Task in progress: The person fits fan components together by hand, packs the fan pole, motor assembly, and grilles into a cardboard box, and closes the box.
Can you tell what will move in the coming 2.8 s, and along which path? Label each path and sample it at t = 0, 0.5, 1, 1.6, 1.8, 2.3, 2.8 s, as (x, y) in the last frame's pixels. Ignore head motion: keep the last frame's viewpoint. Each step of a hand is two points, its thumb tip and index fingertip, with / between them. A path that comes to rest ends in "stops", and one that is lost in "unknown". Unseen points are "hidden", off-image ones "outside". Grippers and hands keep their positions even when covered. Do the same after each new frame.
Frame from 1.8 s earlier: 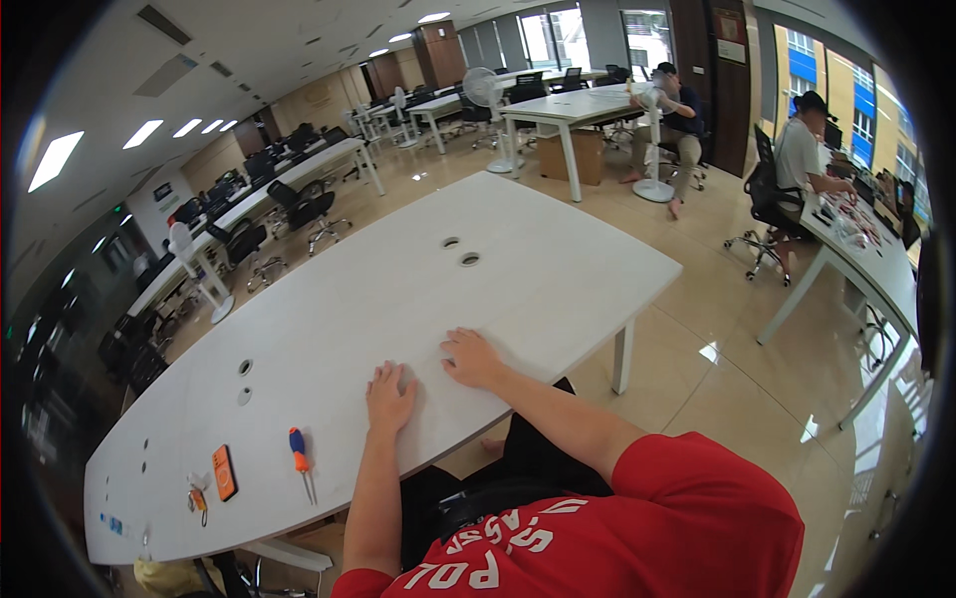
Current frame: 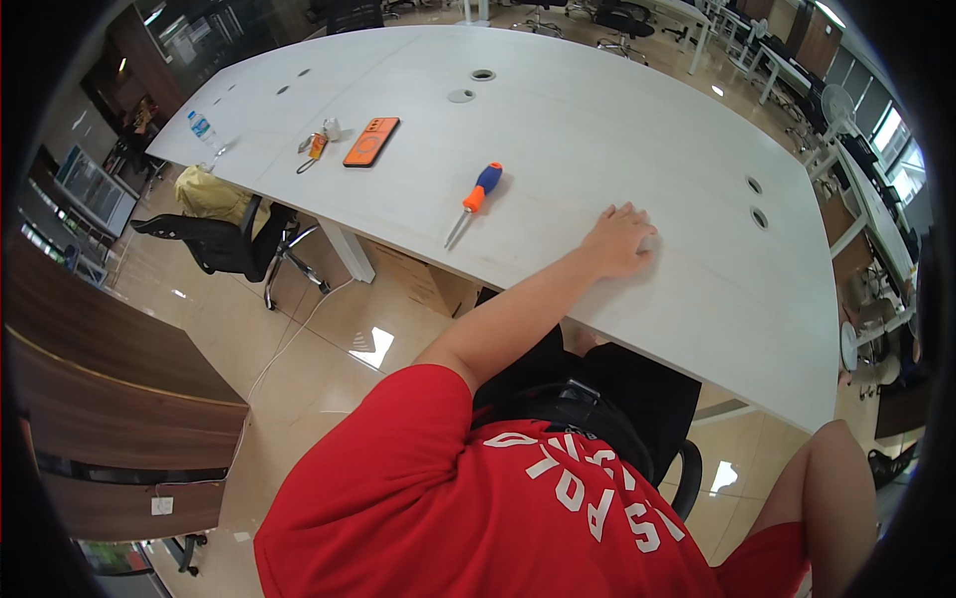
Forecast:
left hand: (646, 256)/(647, 232) (559, 392)/(591, 391) (540, 395)/(561, 391) (487, 389)/(493, 391) (478, 387)/(481, 394) (487, 369)/(495, 365) (457, 388)/(479, 380)

